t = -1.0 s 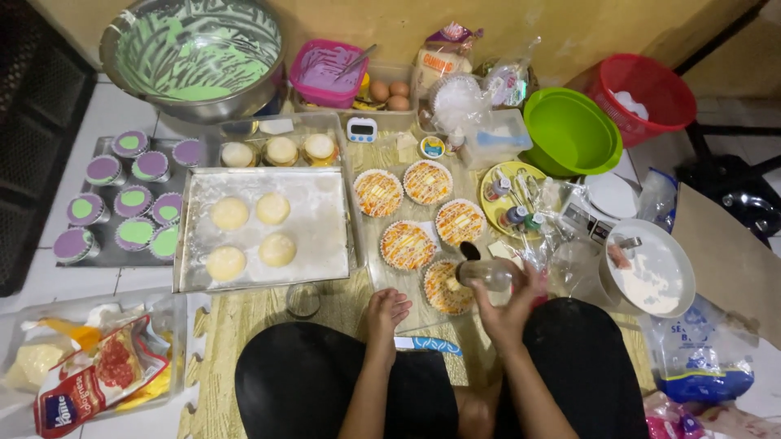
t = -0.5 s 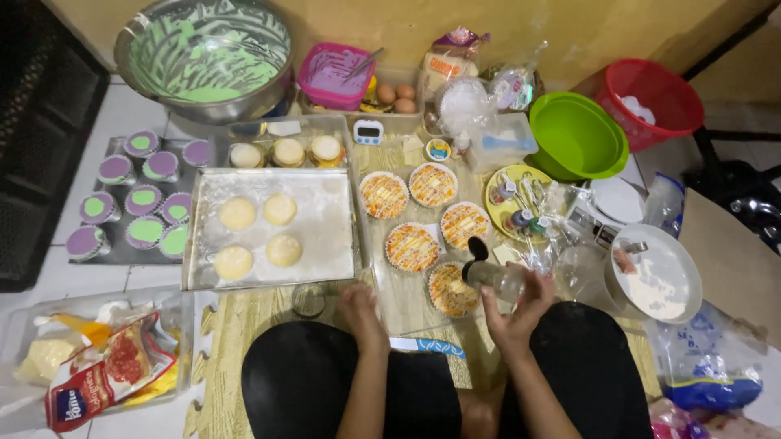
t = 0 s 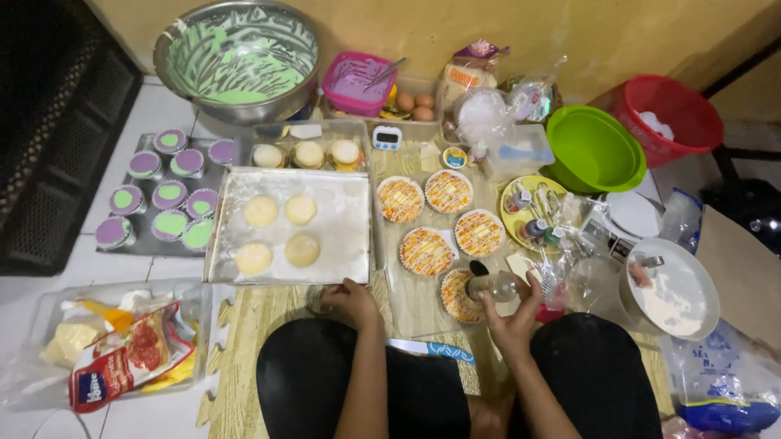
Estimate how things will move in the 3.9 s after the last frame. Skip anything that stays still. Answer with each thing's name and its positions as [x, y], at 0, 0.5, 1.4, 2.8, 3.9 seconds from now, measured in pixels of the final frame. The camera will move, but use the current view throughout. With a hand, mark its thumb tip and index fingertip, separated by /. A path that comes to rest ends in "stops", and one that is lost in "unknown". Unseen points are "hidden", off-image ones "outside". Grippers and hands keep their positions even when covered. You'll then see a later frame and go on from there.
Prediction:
metal baking tray with four dough rounds: [290, 226] [311, 232] [304, 237] stops
seasoning shaker bottle with black flip cap: [494, 287] [493, 285] [494, 287] [493, 286] [523, 250]
left hand: [346, 281]/[339, 290] [356, 293]/[340, 296] [414, 316]/[401, 299] [414, 311]/[414, 304] [414, 302]/[410, 296]
right hand: [481, 296]/[533, 273] [479, 294]/[530, 271] [480, 297]/[532, 273] [482, 296]/[535, 273] [535, 246]/[563, 247]

